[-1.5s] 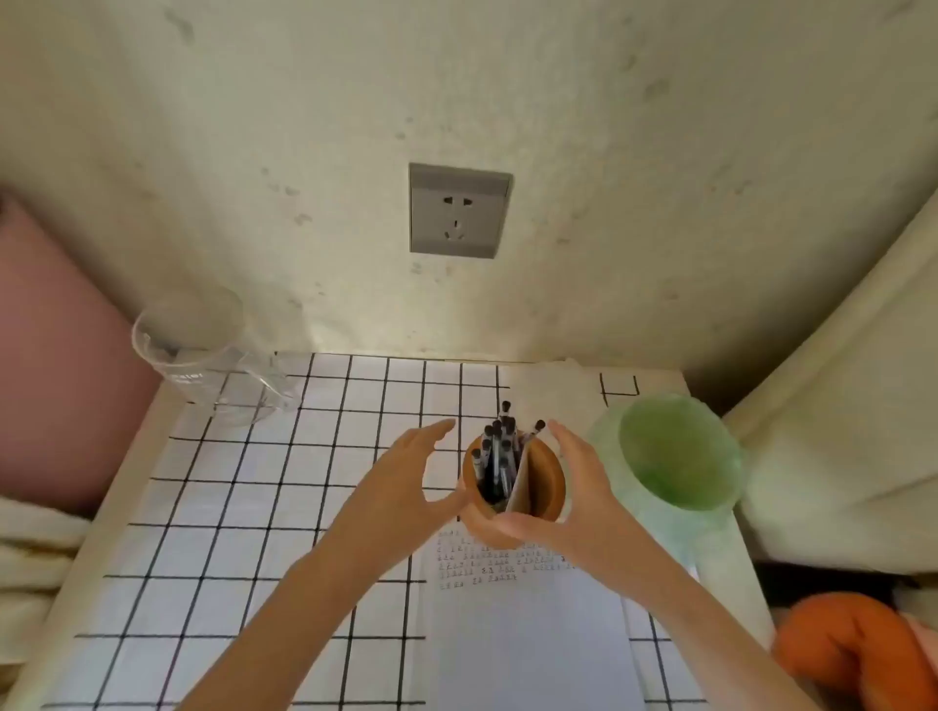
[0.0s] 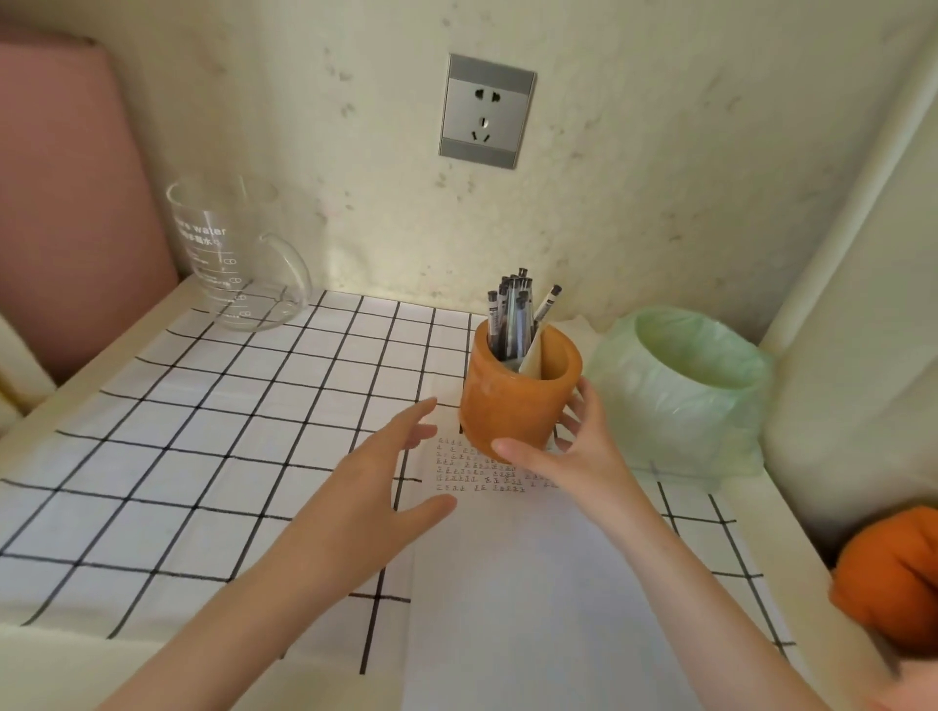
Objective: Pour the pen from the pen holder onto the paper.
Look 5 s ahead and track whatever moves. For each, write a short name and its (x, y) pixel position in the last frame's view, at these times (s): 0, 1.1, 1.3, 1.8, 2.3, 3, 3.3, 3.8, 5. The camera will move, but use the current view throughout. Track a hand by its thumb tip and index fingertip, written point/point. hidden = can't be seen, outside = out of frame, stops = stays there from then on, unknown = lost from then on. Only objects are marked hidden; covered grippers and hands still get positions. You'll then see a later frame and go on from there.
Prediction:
orange pen holder: (519, 393) (450, 433) (455, 437) (439, 433) (442, 436) (419, 428) (405, 421) (405, 422) (390, 409)
bunch of black gel pens: (516, 315) (542, 431) (557, 438) (557, 443) (555, 440) (534, 466) (528, 462) (526, 474) (511, 477)
left hand: (458, 495)/(441, 388) (430, 497)/(436, 373) (427, 501)/(444, 377) (439, 444)/(374, 329) (425, 439)/(383, 341) (435, 458)/(380, 332) (398, 439)/(361, 325) (415, 453)/(372, 328) (379, 425)/(349, 307)
right hand: (486, 446)/(562, 363) (519, 510)/(501, 409) (531, 460)/(500, 399) (530, 419)/(485, 408) (525, 424)/(492, 420) (537, 459)/(529, 451) (551, 456)/(541, 446) (518, 479)/(540, 437) (563, 511)/(533, 460)

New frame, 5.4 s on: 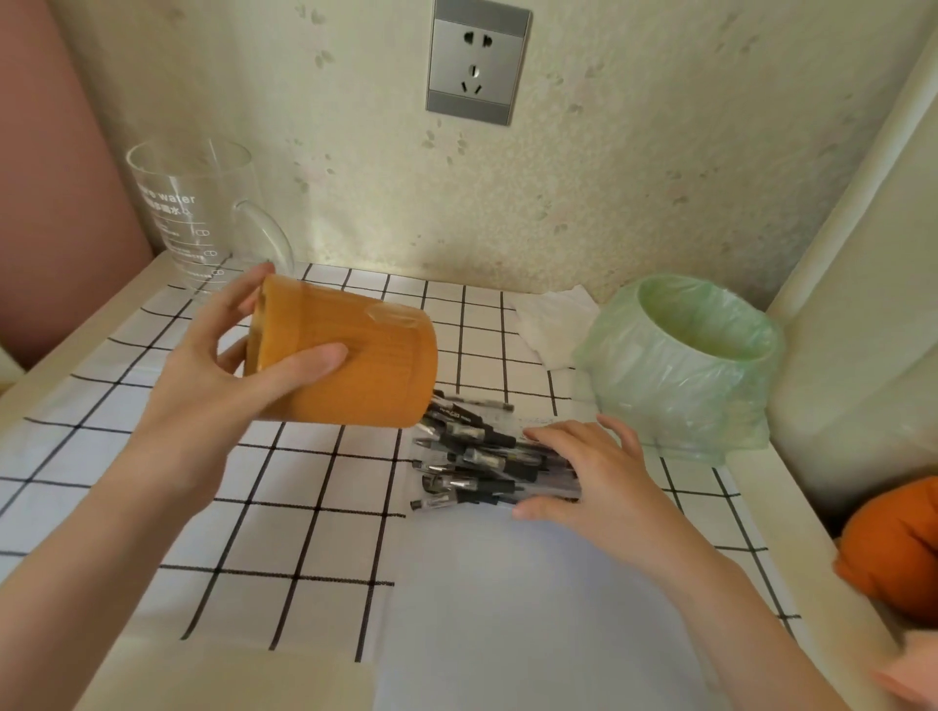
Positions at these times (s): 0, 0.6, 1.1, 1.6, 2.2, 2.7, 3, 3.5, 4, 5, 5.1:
orange pen holder: (344, 355) (388, 385) (341, 348) (464, 338) (510, 339) stops
bunch of black gel pens: (495, 460) (502, 470) (488, 469) (496, 482) (495, 469) (495, 469) (490, 474) (473, 474) (478, 469) (372, 472) (372, 476)
left hand: (331, 362)/(279, 248) (362, 392)/(336, 277) (252, 301)/(307, 308) (359, 310)/(426, 319) (465, 491)/(480, 423) (461, 491)/(473, 459) (411, 504)/(413, 491) (481, 536)/(476, 417) (543, 528)/(538, 414) (430, 474)/(392, 413) (428, 473)/(388, 408)
right hand: (498, 512)/(512, 420) (438, 495)/(448, 397) (469, 459)/(471, 399) (454, 408)/(495, 317) (482, 359)/(544, 310) (518, 403)/(550, 348) (506, 544)/(516, 435) (487, 528)/(481, 424) (548, 463)/(542, 411) (569, 553)/(592, 449) (572, 549)/(599, 449)

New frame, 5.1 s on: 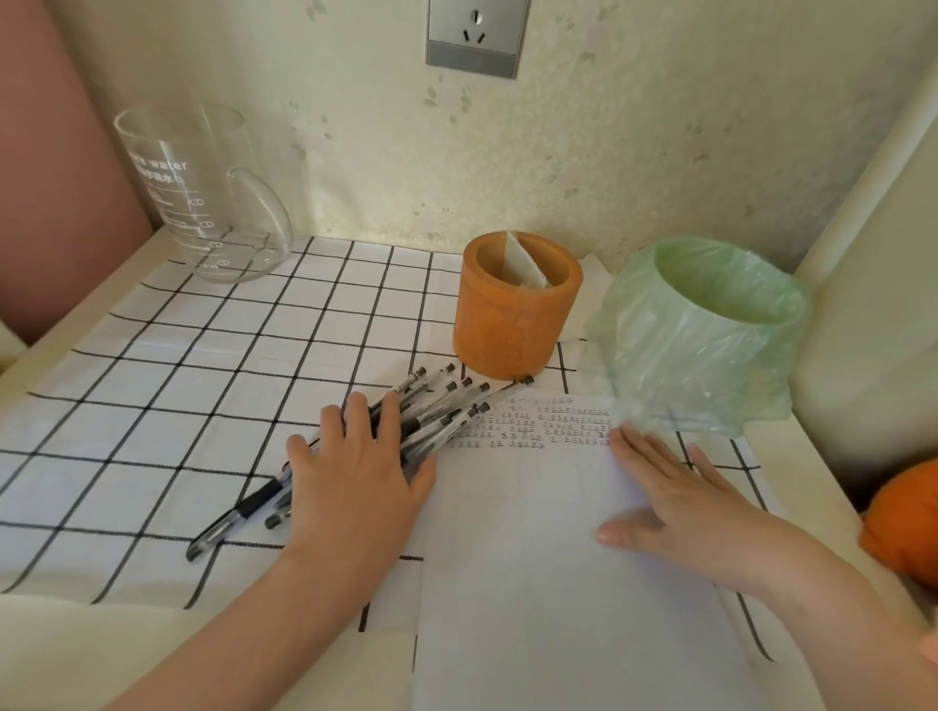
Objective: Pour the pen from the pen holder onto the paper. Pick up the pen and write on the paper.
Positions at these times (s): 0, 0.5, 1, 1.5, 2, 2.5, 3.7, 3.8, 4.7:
bunch of black gel pens: (374, 447) (388, 460) (330, 490) (341, 475) (351, 462) (355, 464) (342, 447) stops
clear gel pen with black grip: hidden hidden hidden hidden (410, 475) (410, 475) (408, 381) (404, 363) (555, 438)
white paper with handwriting: (550, 542) (550, 542) (550, 542) (550, 542) (550, 542) (555, 548) (566, 542) (566, 541) (592, 539)
left hand: (432, 446)/(390, 380) (466, 498)/(494, 439) (405, 474)/(399, 432) (422, 394)/(420, 345) (378, 453)/(341, 380) (409, 421)/(358, 359) (407, 394)/(395, 393) (404, 379)/(397, 382) (516, 469)/(525, 494)
right hand: (582, 523)/(611, 422) (512, 548)/(508, 433) (513, 551)/(508, 444) (513, 551)/(508, 441) (521, 559)/(509, 442) (529, 541)/(505, 446) (481, 478)/(473, 463) (470, 523)/(460, 447) (516, 424)/(501, 452)

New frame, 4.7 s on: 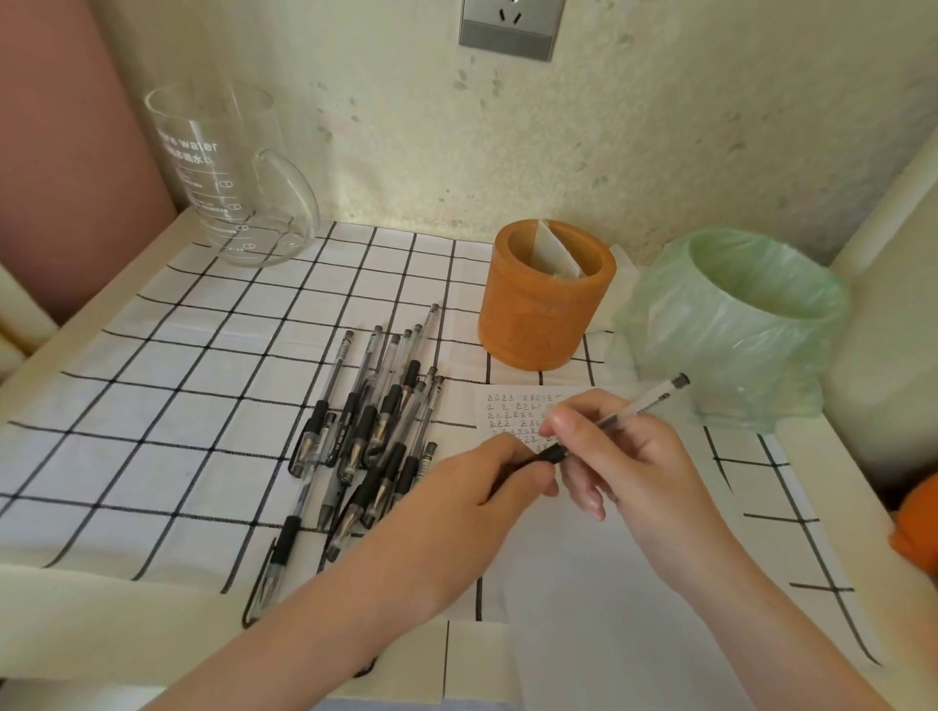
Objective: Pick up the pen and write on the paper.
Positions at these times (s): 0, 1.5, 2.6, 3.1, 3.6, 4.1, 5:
clear gel pen with black grip: (594, 430) (725, 389) (689, 408) stops
left hand: (555, 459)/(563, 484) (477, 581)/(559, 529) (446, 626)/(550, 554) (446, 622)/(549, 550) (449, 617)/(547, 550) stops
right hand: (555, 414)/(538, 442) (668, 371)/(654, 368) (619, 400)/(642, 435) (619, 403)/(644, 435) (620, 403)/(639, 436) (617, 411)/(644, 438) (618, 403)/(642, 435)

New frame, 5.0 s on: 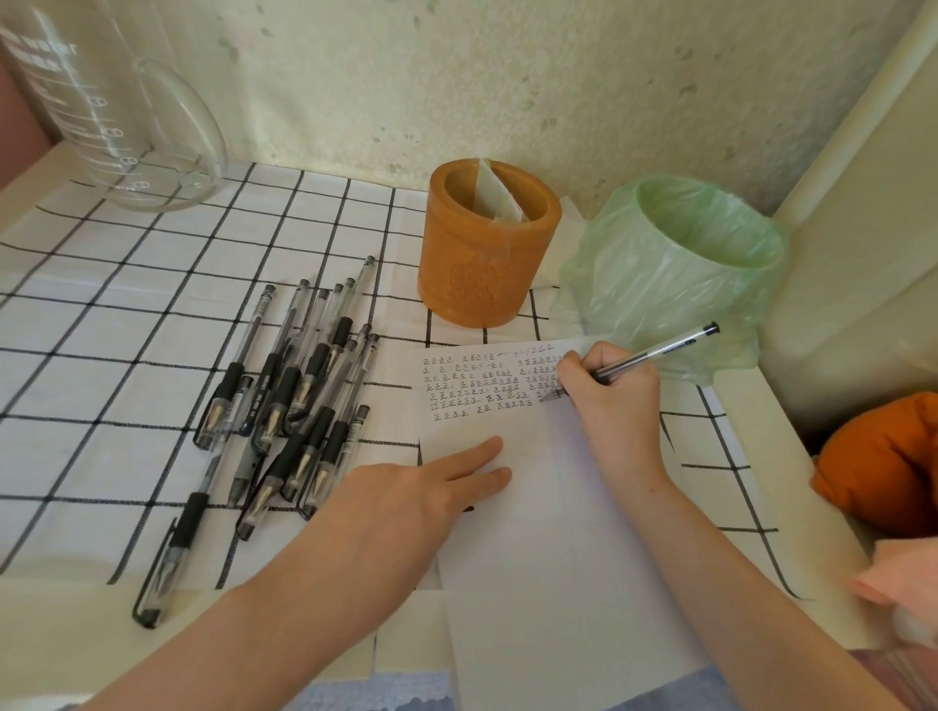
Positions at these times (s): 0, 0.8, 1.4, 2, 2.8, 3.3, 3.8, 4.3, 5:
clear gel pen with black grip: (630, 362) (631, 362) (630, 362) (663, 332) (591, 381) (551, 405) (535, 418) (502, 377) (495, 333)
left hand: (389, 580)/(493, 507) (399, 577)/(494, 506) (388, 585)/(493, 510) (439, 538)/(510, 479) (477, 444)/(463, 317) (477, 434)/(473, 466) (472, 449)/(472, 485) (466, 407)/(467, 446) (383, 413)/(341, 418)
right hand: (563, 359)/(586, 390) (561, 365)/(584, 395) (563, 366)/(586, 391) (574, 298)/(593, 341) (522, 360)/(533, 406) (487, 381)/(552, 429) (468, 401)/(531, 435) (460, 396)/(448, 424) (519, 360)/(498, 352)

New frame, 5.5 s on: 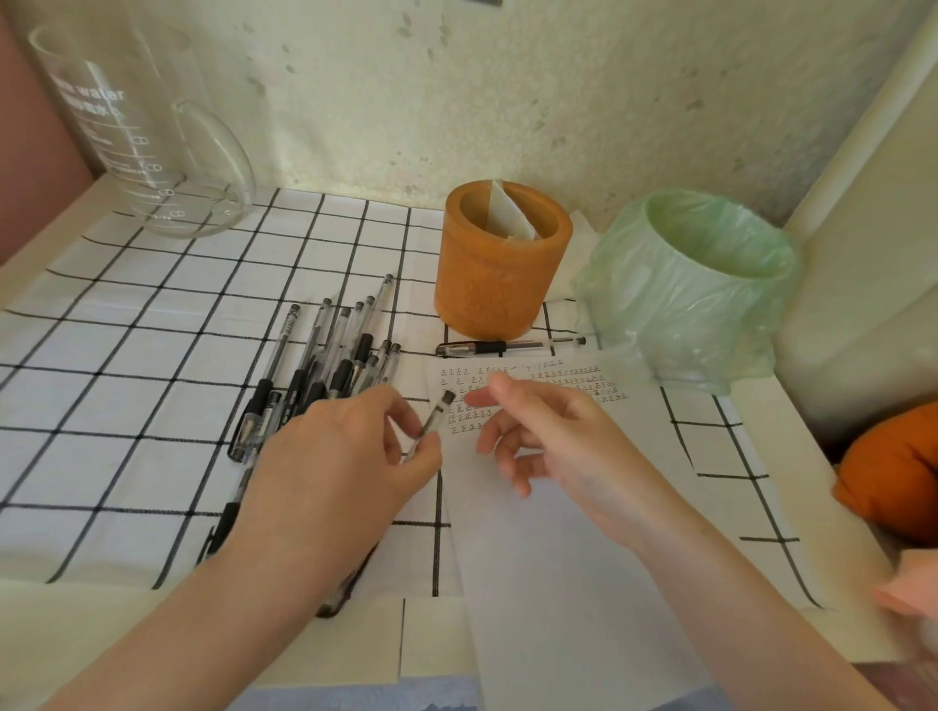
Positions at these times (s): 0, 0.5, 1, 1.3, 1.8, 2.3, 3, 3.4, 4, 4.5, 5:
clear gel pen with black grip: (403, 462) (497, 399) (522, 406) (534, 403) (666, 364) (659, 369) (648, 369) stops
left hand: (445, 420)/(424, 424) (481, 427)/(496, 422) (503, 418)/(529, 425) (527, 435)/(538, 425) (530, 556)/(529, 436) stops
right hand: (486, 380)/(463, 409) (558, 330)/(523, 365) (509, 372)/(506, 414) (526, 364)/(507, 397) (595, 355)/(606, 363) (582, 360)/(596, 403) (578, 368)/(597, 404) (577, 372)/(597, 404) (579, 374)/(601, 405) stops

